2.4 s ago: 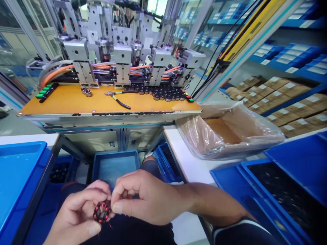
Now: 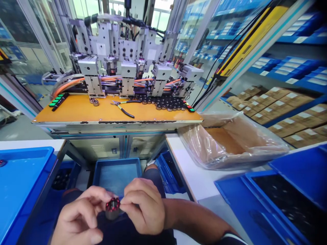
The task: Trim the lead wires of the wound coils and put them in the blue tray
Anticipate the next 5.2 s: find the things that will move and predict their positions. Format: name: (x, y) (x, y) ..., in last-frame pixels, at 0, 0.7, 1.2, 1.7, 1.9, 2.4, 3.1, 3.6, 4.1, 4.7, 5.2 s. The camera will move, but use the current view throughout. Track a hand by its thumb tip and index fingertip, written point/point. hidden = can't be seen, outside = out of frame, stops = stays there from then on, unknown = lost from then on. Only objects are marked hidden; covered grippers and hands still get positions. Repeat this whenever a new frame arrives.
red wire wound coil: (113, 207) (114, 197) (115, 206) (109, 218) (109, 204) (119, 209) (116, 194) (112, 191) (113, 191) (117, 189) (114, 192)
left hand: (101, 231)/(92, 232) (112, 213)/(105, 207) (113, 215)/(117, 209) (91, 214)/(112, 204) (109, 209)/(117, 203) (105, 193)/(121, 199) (119, 203)/(110, 198) (114, 200)/(108, 197) (106, 195)/(104, 194) (118, 196)/(120, 183) (111, 201)/(114, 191)
right hand: (124, 205)/(121, 207) (127, 201)/(124, 201) (124, 213)/(121, 213) (117, 216)/(112, 219) (117, 211)/(115, 210) (123, 205)/(121, 206) (126, 196)/(125, 198) (119, 197)/(125, 204) (110, 206)/(111, 191) (125, 193)/(120, 187) (119, 190)/(120, 194)

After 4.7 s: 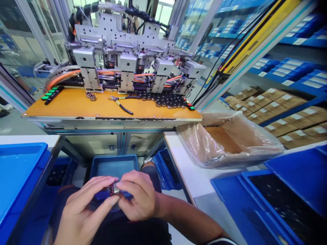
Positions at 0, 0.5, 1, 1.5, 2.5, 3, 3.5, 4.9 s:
red wire wound coil: (114, 189) (111, 192) (108, 189) (99, 184) (74, 186) (78, 185) (88, 187) (89, 187)
yellow and black wire cutters: (121, 103) (121, 103) (121, 103) (121, 103) (121, 109) (124, 178) (115, 205) (116, 202)
left hand: (115, 196)/(116, 182) (107, 200)/(111, 191) (104, 202)/(109, 197) (97, 195)/(100, 190) (72, 196)/(74, 191) (77, 194)/(79, 189) (87, 196)/(90, 189) (87, 196)/(91, 192)
right hand: (122, 193)/(117, 187) (116, 190)/(117, 194) (115, 184)/(117, 189) (104, 160)/(108, 155) (122, 118)/(125, 108) (129, 187)/(116, 173) (123, 226)/(105, 193) (122, 223)/(103, 194)

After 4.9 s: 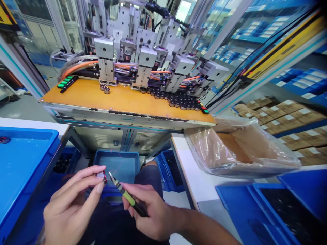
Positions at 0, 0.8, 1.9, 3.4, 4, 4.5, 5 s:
red wire wound coil: (102, 177) (103, 182) (103, 181) outside (2, 147) (8, 140) (8, 140)
yellow and black wire cutters: (127, 195) (134, 203) (129, 201) (131, 98) (131, 98) (130, 96) hidden
left hand: (100, 185)/(104, 182) (96, 188)/(99, 176) (96, 195)/(94, 187) outside (15, 143)/(9, 141) (7, 142)/outside (46, 95)/(32, 79)
right hand: (131, 216)/(115, 186) (140, 241)/(123, 192) outside/(119, 192) (130, 101)/(133, 98) stops

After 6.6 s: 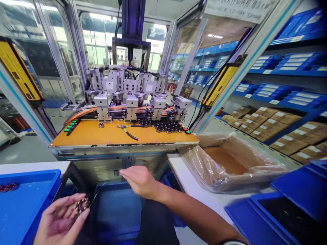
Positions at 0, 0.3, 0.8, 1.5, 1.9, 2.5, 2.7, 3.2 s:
copper wire wound coil: (82, 205) (104, 204) (107, 210) (117, 212) (113, 212) (120, 218) (120, 221) (119, 226)
left hand: (88, 210)/(72, 198) (104, 212)/(88, 198) (108, 219)/(94, 202) (114, 221)/(101, 202) (116, 218)/(98, 199) (117, 231)/(118, 214) (121, 227)/(120, 214) (119, 230)/(120, 216)
right hand: (124, 175)/(118, 174) (124, 208)/(118, 206) (127, 214)/(121, 216) (121, 216)/(126, 211) (121, 222)/(127, 218) (125, 217)/(132, 216) (126, 213)/(132, 218) (129, 222)/(137, 221)

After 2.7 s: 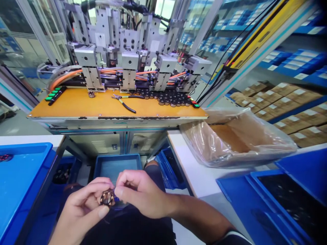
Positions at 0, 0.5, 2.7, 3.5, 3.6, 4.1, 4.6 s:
copper wire wound coil: (107, 199) (106, 204) outside outside (63, 244) outside outside
left hand: (109, 203)/(108, 190) (106, 207)/(108, 193) outside outside/(68, 229) outside/(71, 229) outside/(79, 230) outside/(78, 226)
right hand: (114, 192)/(121, 195) (116, 202)/(127, 198) outside (70, 242)/outside (76, 241)/outside outside/(74, 239) outside/(75, 242)

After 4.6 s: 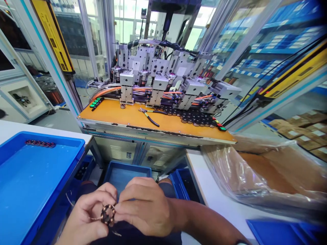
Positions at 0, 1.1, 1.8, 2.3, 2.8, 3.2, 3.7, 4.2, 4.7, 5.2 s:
copper wire wound coil: (108, 215) (110, 218) (116, 211) (117, 201) (120, 201) (121, 206) (123, 194) (124, 195) (124, 192) (123, 192)
left hand: (106, 231)/(113, 206) (92, 230)/(114, 204) (95, 217)/(113, 206) (105, 229)/(102, 214) (119, 208)/(122, 201) (99, 210)/(117, 195) (122, 207)/(118, 201) (124, 204)/(116, 184) (121, 197)/(117, 195) (116, 196)/(110, 196)
right hand: (118, 220)/(116, 214) (120, 220)/(119, 222) (126, 209)/(124, 214) (129, 196)/(127, 202) (130, 205)/(128, 209) (131, 201)/(129, 207) (135, 193)/(132, 199) (133, 190)/(132, 193) (129, 195)/(134, 199) (125, 205)/(119, 196)

